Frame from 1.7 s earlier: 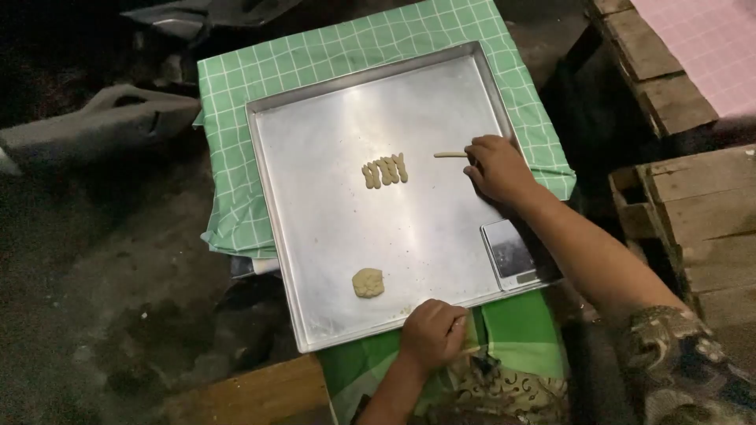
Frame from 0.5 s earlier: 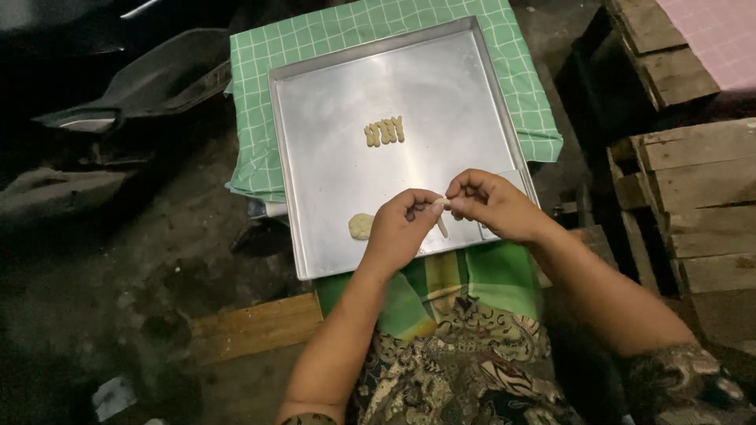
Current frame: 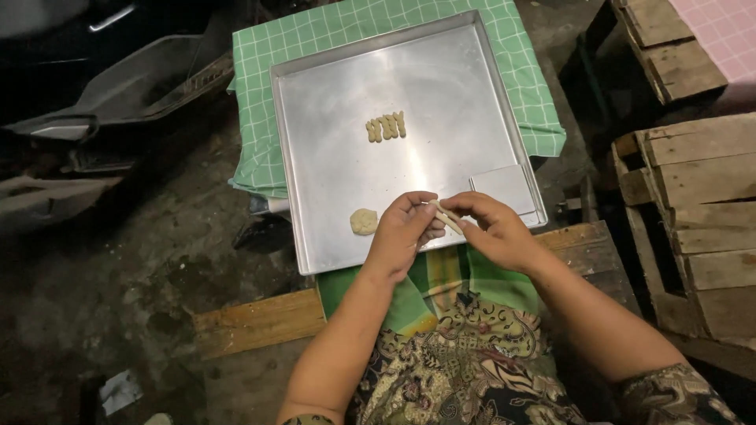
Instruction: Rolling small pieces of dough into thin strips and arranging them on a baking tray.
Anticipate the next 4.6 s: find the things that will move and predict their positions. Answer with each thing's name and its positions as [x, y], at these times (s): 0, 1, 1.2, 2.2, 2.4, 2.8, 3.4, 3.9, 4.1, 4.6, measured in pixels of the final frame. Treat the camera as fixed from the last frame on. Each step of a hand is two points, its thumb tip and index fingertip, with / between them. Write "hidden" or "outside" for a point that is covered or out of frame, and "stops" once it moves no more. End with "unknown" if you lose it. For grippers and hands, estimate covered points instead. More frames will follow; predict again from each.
thin dough strip: [446, 217] [444, 225] [449, 234] [445, 236] [439, 238] [439, 241] [431, 241] [432, 243] [432, 241] [445, 238]
left hand: [431, 207]/[434, 198] [439, 225]/[438, 220] [440, 233]/[444, 225] [435, 241]/[436, 234] [441, 247]/[437, 235] [431, 242]/[431, 234] [433, 241]/[432, 232] [436, 245]/[438, 237] stops
right hand: [457, 222]/[443, 205] [452, 221]/[442, 217] [449, 225]/[446, 218] [449, 236]/[449, 223] [448, 236]/[451, 219] [439, 245]/[437, 232] [442, 243]/[440, 236] [441, 242]/[445, 225] [445, 236]/[446, 228] [445, 242]/[447, 225]

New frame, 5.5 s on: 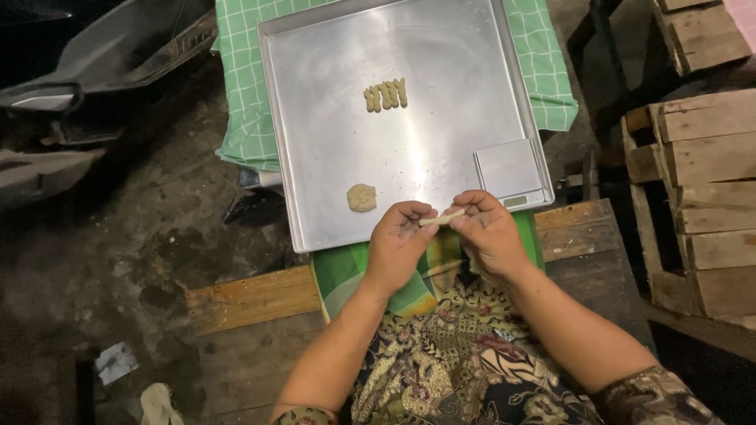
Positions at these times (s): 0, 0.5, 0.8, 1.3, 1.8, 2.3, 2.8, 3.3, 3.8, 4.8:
thin dough strip: [443, 218] [442, 218] [451, 208] [449, 207] [443, 190] [432, 107] [421, 102] [416, 97] hidden hidden
left hand: [436, 226]/[428, 209] [432, 227]/[434, 209] [437, 227]/[439, 217] [442, 220]/[438, 211] [434, 202]/[429, 195] [450, 224]/[447, 229] [480, 269]/[486, 265] [482, 271]/[488, 265] stops
right hand: [449, 221]/[456, 200] [451, 215]/[451, 197] [450, 213]/[464, 190] [450, 211]/[478, 176] [441, 193]/[457, 162] [428, 103]/[447, 68] [425, 108]/[426, 96] [410, 105]/[414, 89] [395, 121]/[417, 84] [383, 137]/[398, 90]

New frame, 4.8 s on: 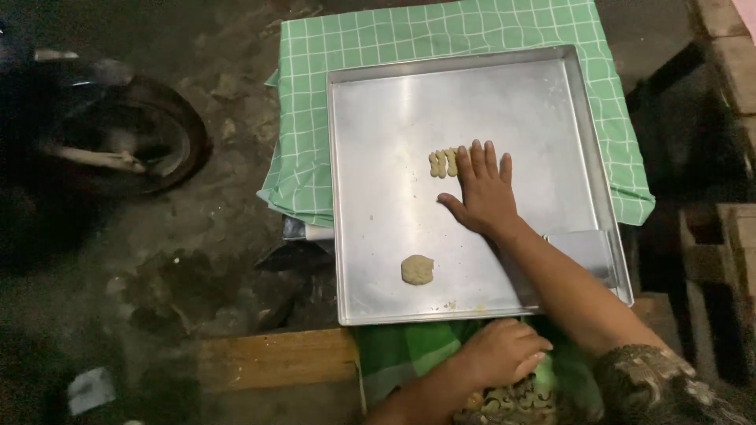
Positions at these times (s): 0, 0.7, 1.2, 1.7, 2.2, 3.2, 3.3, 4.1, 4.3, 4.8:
large dough lump: [417, 269] [417, 269] [417, 269] [417, 269] [417, 269] [417, 269] [423, 269] [426, 266] [427, 252] [490, 272]
left hand: [540, 356]/[549, 347] [540, 355]/[550, 347] [538, 352]/[547, 345] [538, 354]/[546, 346] [537, 352]/[546, 343] [418, 269]/[408, 233] [420, 274]/[413, 240] [426, 260]/[411, 260] [435, 250]/[417, 252] [480, 275]/[462, 234]
right hand: [440, 195]/[462, 149] [438, 196]/[460, 150] [428, 198]/[447, 152] [417, 206]/[429, 159] [433, 184]/[457, 139] outside outside [579, 291]/[585, 258] [524, 283]/[522, 262] [493, 262]/[473, 252]

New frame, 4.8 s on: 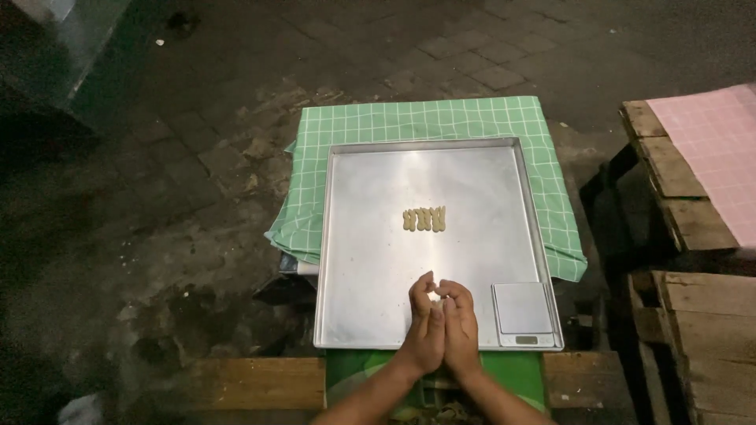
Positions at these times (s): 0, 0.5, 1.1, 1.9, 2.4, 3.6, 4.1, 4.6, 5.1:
large dough lump: [436, 300] [443, 302] [460, 274] [447, 307] [438, 276] [453, 270] [432, 273] [402, 270] [435, 275]
left hand: [435, 308]/[429, 277] [429, 303]/[443, 290] [424, 258]/[446, 265] [423, 273]/[446, 301] [413, 266]/[425, 254] [421, 267]/[436, 252] [408, 250]/[432, 274] [374, 254]/[396, 248] [404, 237]/[428, 243]
right hand: [451, 301]/[437, 292] [456, 293]/[449, 284] [497, 284]/[476, 252] [517, 257]/[507, 228] [470, 256]/[452, 267] [496, 263]/[471, 253] [508, 255]/[498, 194] [446, 255]/[426, 244] [478, 265]/[461, 242]

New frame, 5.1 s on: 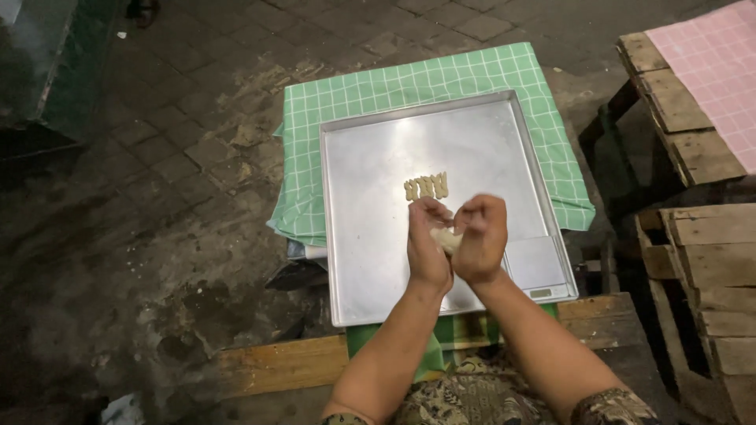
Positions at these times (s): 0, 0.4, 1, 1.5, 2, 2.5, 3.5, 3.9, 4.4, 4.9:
large dough lump: [446, 240] [494, 237] [459, 247] [431, 246] [438, 272] [414, 269] [407, 264] stops
small dough piece: hidden hidden hidden hidden [485, 253] [509, 231] [474, 254] [481, 254] [529, 255] [464, 280]
left hand: [410, 206]/[434, 208] [478, 240]/[501, 221] [428, 226]/[444, 235] [425, 221]/[424, 218] [447, 268]/[444, 261] [425, 281]/[410, 258] [458, 256]/[464, 250] [452, 267]/[452, 258] [413, 279]/[414, 275] [464, 282]/[461, 275]
right hand: [489, 224]/[468, 203] [552, 216]/[536, 150] [504, 225]/[466, 225] [434, 253]/[434, 235] [480, 256]/[483, 251] [515, 239]/[507, 220] [472, 256]/[473, 253] [480, 256]/[482, 255] [526, 259]/[530, 250] [466, 285]/[462, 277]

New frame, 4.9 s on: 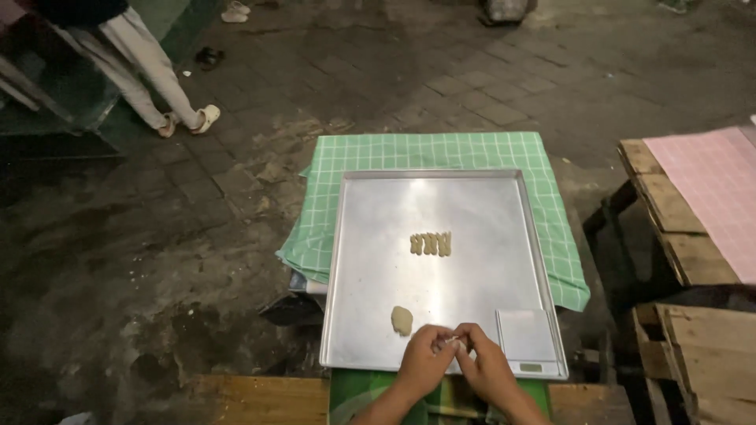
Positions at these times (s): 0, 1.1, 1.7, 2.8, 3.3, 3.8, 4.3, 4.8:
small dough piece: [456, 341] [461, 270] [476, 278] [452, 306] [467, 305] [451, 308] [444, 309] [451, 308]
left hand: [455, 342]/[453, 336] [453, 271]/[456, 269] [430, 285]/[434, 287] [450, 307]/[450, 299] [467, 313]/[463, 304] [450, 315]/[444, 305] stops
right hand: [457, 347]/[454, 338] [477, 273]/[481, 251] [476, 274]/[475, 273] [452, 311]/[454, 299] [470, 305]/[468, 298] [457, 304]/[454, 305] [448, 304]/[448, 309] [463, 310]/[458, 296]

